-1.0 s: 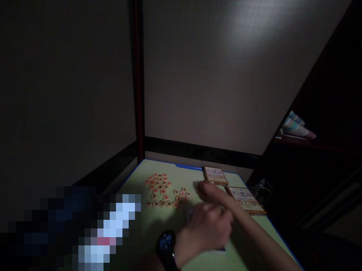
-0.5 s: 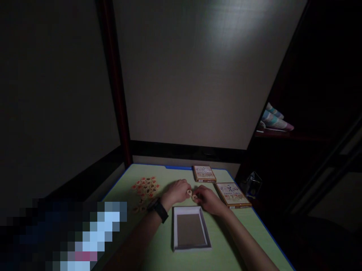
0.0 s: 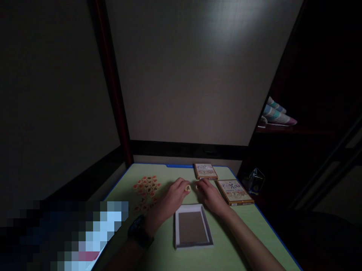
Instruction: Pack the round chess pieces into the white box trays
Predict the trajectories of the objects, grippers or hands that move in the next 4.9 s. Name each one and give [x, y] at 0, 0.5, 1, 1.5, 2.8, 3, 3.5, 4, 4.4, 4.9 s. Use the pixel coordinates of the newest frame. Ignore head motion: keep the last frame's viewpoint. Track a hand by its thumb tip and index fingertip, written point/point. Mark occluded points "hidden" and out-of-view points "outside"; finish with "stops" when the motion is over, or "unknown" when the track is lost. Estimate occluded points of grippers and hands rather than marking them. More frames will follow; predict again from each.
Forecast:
round wooden chess piece: [187, 187] [185, 194] [178, 194] [167, 179] [182, 197] [182, 208] [179, 211] [180, 207] stops
round wooden chess piece: [197, 186] [197, 190] [196, 193] [196, 193] [198, 191] stops
left hand: [187, 190]/[191, 188] [186, 200]/[188, 195] [179, 197]/[177, 197] [167, 182]/[169, 178] [182, 200]/[182, 198] [184, 213]/[183, 209] [179, 216]/[183, 209] [179, 209]/[183, 205] stops
right hand: [201, 190]/[194, 187] [196, 189]/[198, 191] [197, 195]/[194, 193] [197, 194]/[193, 188] [199, 192]/[197, 192] [197, 193]/[198, 193] [197, 194]/[198, 195] [197, 191]/[194, 190] stops

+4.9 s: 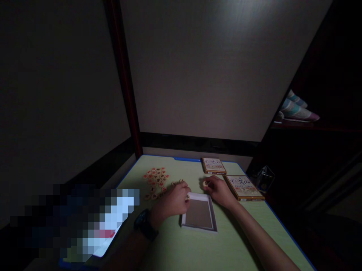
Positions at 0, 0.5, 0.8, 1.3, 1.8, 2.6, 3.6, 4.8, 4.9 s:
white box tray: [199, 212] [199, 212] [199, 212] [204, 217] [207, 220] stops
round wooden chess piece: [205, 184] [205, 184] [205, 185] [201, 190] [193, 200] [192, 201] [194, 199] [194, 200] [193, 202]
left hand: [187, 199]/[190, 199] [188, 200]/[190, 199] [187, 201]/[191, 199] [190, 205]/[192, 202] [197, 207]/[194, 200] [194, 208]/[192, 203] [189, 197]/[192, 191] [146, 193]/[151, 188] unknown
right hand: [205, 187]/[202, 183] [205, 188]/[202, 184] [206, 188]/[202, 184] [200, 196]/[199, 190] [194, 206]/[191, 199] [199, 205]/[192, 200] [199, 205]/[192, 196] [199, 201]/[193, 194] [201, 200]/[194, 194]

